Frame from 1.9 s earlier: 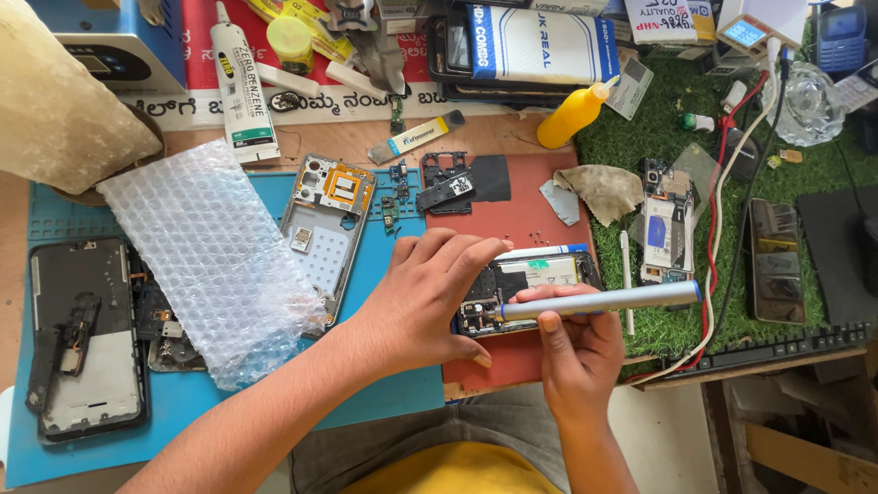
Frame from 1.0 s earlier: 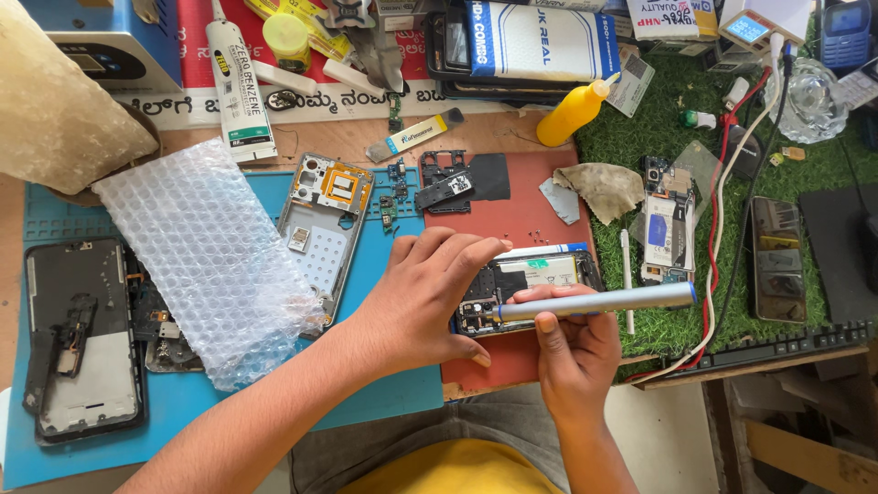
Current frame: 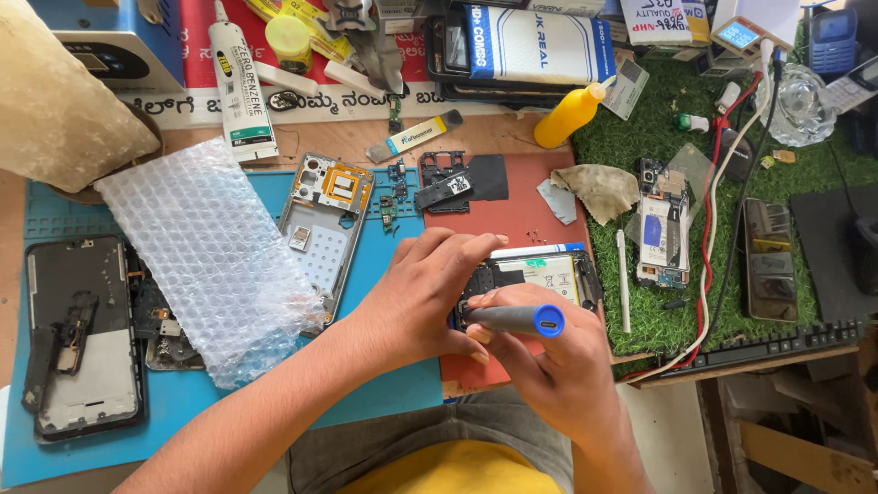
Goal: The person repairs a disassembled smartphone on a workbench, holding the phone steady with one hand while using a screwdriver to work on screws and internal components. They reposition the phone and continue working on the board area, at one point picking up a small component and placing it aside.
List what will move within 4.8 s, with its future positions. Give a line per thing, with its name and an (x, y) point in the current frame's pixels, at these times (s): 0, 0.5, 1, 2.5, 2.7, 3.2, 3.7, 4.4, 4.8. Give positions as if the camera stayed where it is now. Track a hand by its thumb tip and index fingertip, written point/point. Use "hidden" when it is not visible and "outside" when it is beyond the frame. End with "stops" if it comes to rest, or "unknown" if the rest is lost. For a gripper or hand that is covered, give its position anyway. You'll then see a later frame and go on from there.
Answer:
silver electric screwdriver with blue cap: (513, 320) (513, 320) (656, 239) (642, 282) (615, 308) (595, 316) (590, 316) (602, 317) (604, 317)
right hand: (487, 333)/(485, 313) (491, 330)/(483, 314) (613, 254)/(620, 234) (590, 285)/(602, 264) (570, 321)/(580, 299) (552, 327)/(557, 309) (546, 329)/(553, 310) (562, 327)/(570, 310) (566, 327)/(575, 308)

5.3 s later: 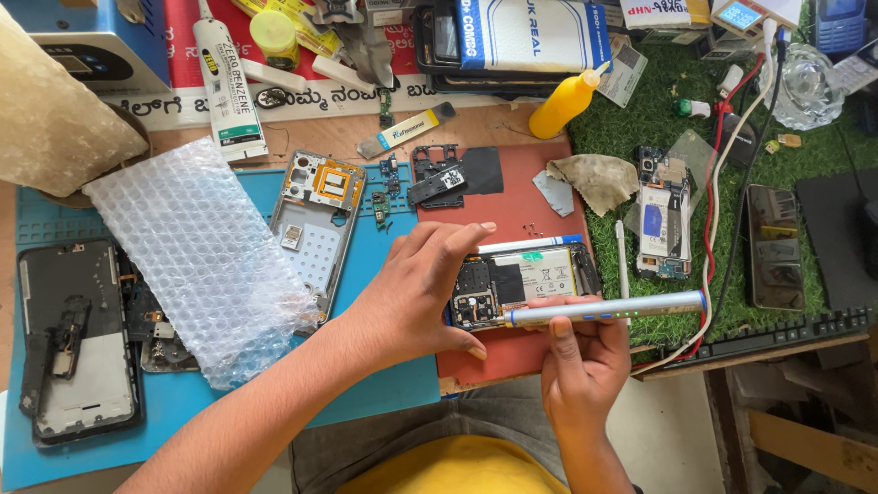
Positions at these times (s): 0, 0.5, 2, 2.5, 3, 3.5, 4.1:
silver electric screwdriver with blue cap: (604, 309) (591, 346) (597, 369) (619, 358) (603, 349) (606, 348) (603, 335)
left hand: (477, 360)/(488, 226) (475, 358)/(488, 225) (462, 323)/(475, 232) (454, 330)/(477, 243) (458, 335)/(478, 242) stops
right hand: (560, 320)/(570, 302) (530, 343)/(550, 316) (533, 359)/(555, 330) (554, 355)/(575, 327) (542, 347)/(560, 321) (544, 348)/(564, 320) (543, 338)/(561, 313)

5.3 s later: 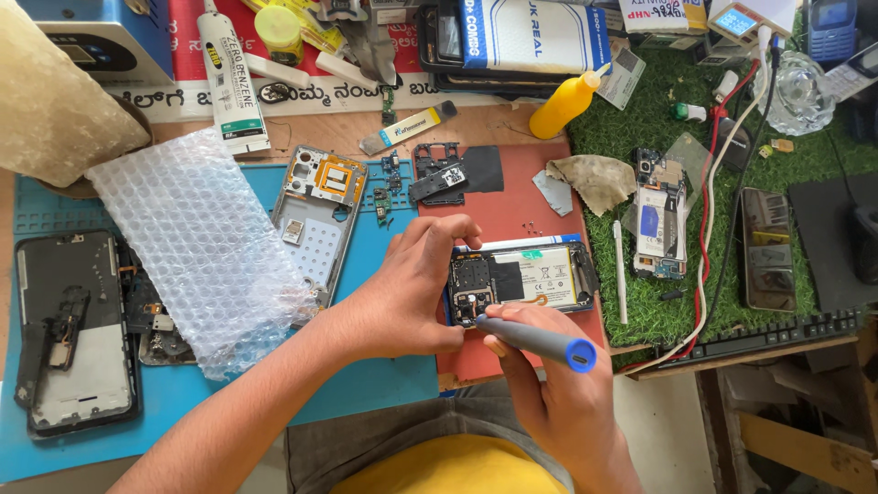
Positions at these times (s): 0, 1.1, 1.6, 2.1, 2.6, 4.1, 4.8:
silver electric screwdriver with blue cap: (535, 340) (511, 344) (671, 243) (651, 241) (660, 243) (616, 248) (610, 250)
right hand: (495, 337)/(503, 315) (498, 349)/(487, 318) (611, 238)/(634, 224) (594, 239)/(616, 227) (599, 242)/(621, 230) (564, 259)/(573, 242) (551, 259)/(569, 242)

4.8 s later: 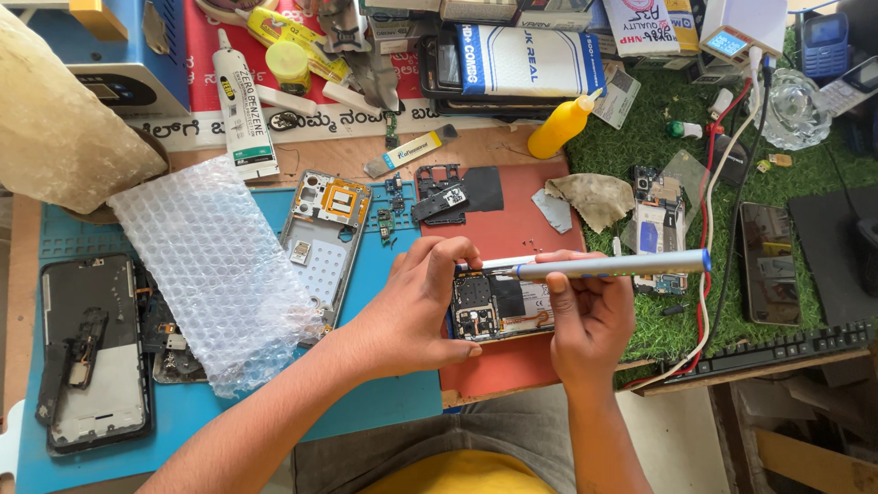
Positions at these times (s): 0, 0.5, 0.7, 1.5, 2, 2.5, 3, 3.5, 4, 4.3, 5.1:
silver electric screwdriver with blue cap: (610, 266) (555, 244) (546, 242) (537, 239) (683, 232) (580, 305) (709, 304) (729, 258) (669, 218) (666, 224) (657, 229)
left hand: (472, 351)/(471, 254) (473, 350)/(472, 253) (473, 351)/(472, 254) (471, 350)/(472, 252) (472, 351)/(474, 257) (518, 345)/(530, 257) (544, 360)/(558, 288) (555, 381)/(561, 288) stops
right hand: (553, 275)/(570, 258) (513, 269)/(523, 252) (511, 270)/(518, 251) (511, 270)/(511, 249) (662, 276)/(655, 259) (572, 324)/(591, 289) (685, 333)/(667, 311) (697, 261)/(677, 242) (615, 233)/(625, 213) (622, 235)/(622, 219) (610, 240)/(610, 224)

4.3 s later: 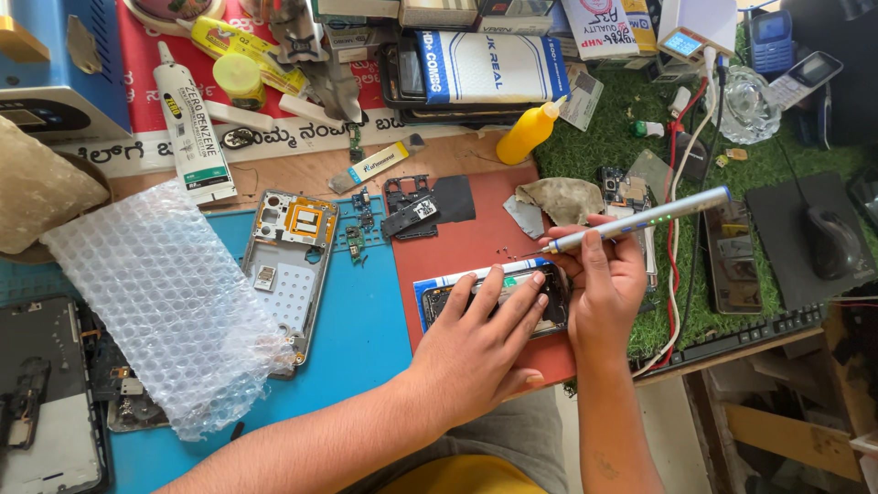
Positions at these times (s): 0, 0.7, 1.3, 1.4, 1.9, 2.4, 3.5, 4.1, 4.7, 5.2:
silver electric screwdriver with blue cap: (635, 222) (627, 228) (627, 226) (627, 227) (626, 226) (688, 248) (660, 255) (642, 247) (633, 243) (643, 247)
left hand: (538, 378)/(537, 294) (537, 379)/(536, 297) (537, 378)/(537, 296) (537, 378)/(537, 296) (537, 378)/(537, 296) (538, 378)/(536, 299) (536, 375)/(534, 297) (538, 376)/(535, 296) (528, 363)/(534, 294) (502, 344)/(533, 293)
right hand: (594, 235)/(593, 219) (583, 241)/(582, 225) (582, 241)/(581, 223) (581, 242)/(580, 223) (579, 241)/(578, 222) (620, 258)/(627, 229) (598, 266)/(612, 236) (587, 266)/(595, 241) (584, 265)/(584, 246) (591, 266)/(589, 245)

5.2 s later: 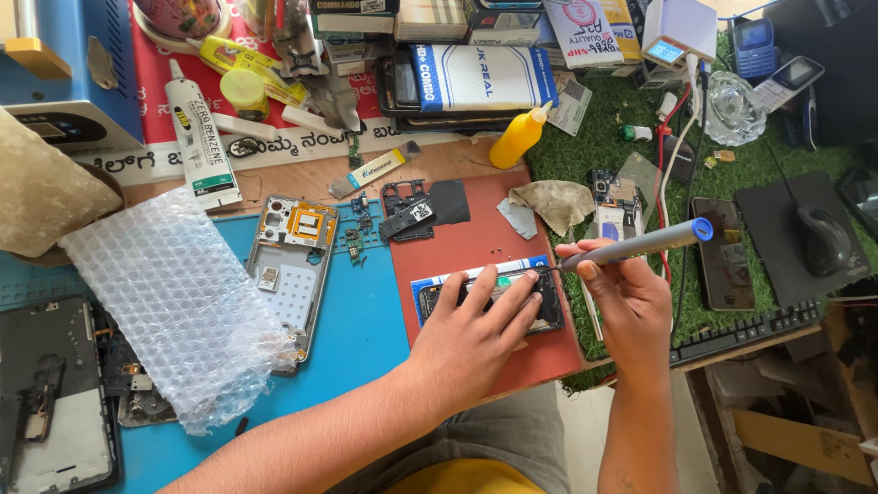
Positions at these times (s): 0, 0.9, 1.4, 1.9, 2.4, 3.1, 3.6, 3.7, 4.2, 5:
silver electric screwdriver with blue cap: (635, 247) (658, 236) (636, 234) (618, 235) (601, 229) (656, 257) (673, 331) stops
left hand: (501, 346)/(529, 294) (525, 351)/(528, 288) (507, 302)/(480, 239) (505, 296)/(476, 238) (505, 297)/(475, 231) (517, 323)/(500, 243) (532, 372)/(548, 300) (532, 372)/(557, 300) (535, 379)/(561, 303) (530, 379)/(551, 301)
right hand: (585, 267)/(583, 247) (622, 246)/(626, 227) (596, 246)/(601, 229) (578, 248)/(584, 229) (560, 243)/(567, 222) (611, 266)/(622, 246) (638, 334)/(651, 314) (641, 334)/(653, 316) (636, 332)/(648, 313) (634, 332)/(648, 311)

